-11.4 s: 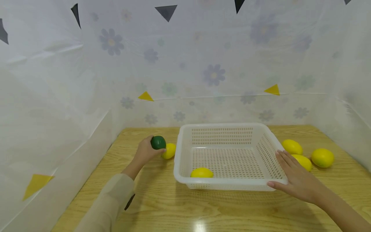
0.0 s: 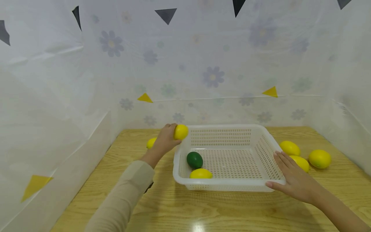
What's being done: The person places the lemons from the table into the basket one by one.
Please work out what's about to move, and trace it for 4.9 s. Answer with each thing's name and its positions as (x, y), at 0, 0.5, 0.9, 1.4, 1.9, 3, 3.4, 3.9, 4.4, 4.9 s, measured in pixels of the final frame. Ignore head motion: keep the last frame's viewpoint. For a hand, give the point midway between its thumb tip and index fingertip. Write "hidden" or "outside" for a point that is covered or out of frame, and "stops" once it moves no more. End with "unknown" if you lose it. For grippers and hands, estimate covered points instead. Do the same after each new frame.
yellow lemon: (180, 132) (188, 134) (195, 137) (202, 143) (208, 151) (216, 162) (219, 166) stops
left hand: (181, 133) (190, 135) (196, 138) (203, 143) (209, 152) (216, 162) (219, 167) (220, 162) (211, 144) (199, 137)

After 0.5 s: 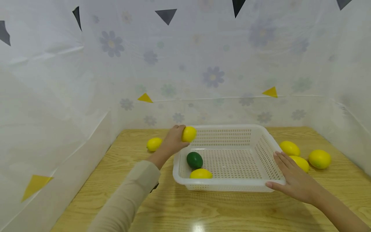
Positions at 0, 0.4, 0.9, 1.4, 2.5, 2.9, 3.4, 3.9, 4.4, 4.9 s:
yellow lemon: (188, 134) (195, 137) (202, 143) (208, 151) (216, 162) (219, 166) stops
left hand: (190, 135) (196, 138) (203, 144) (209, 152) (216, 162) (219, 167) (220, 162) (211, 144) (199, 137) (190, 134)

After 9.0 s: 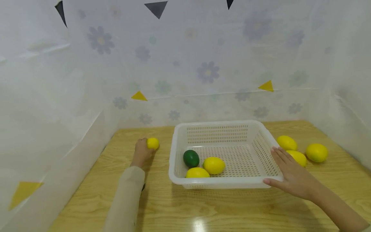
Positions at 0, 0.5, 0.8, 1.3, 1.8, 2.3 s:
yellow lemon: (152, 144) (155, 141) (154, 140) (153, 140) (154, 139) (155, 136)
left hand: (152, 146) (155, 142) (154, 142) (154, 142) (155, 140) (155, 137)

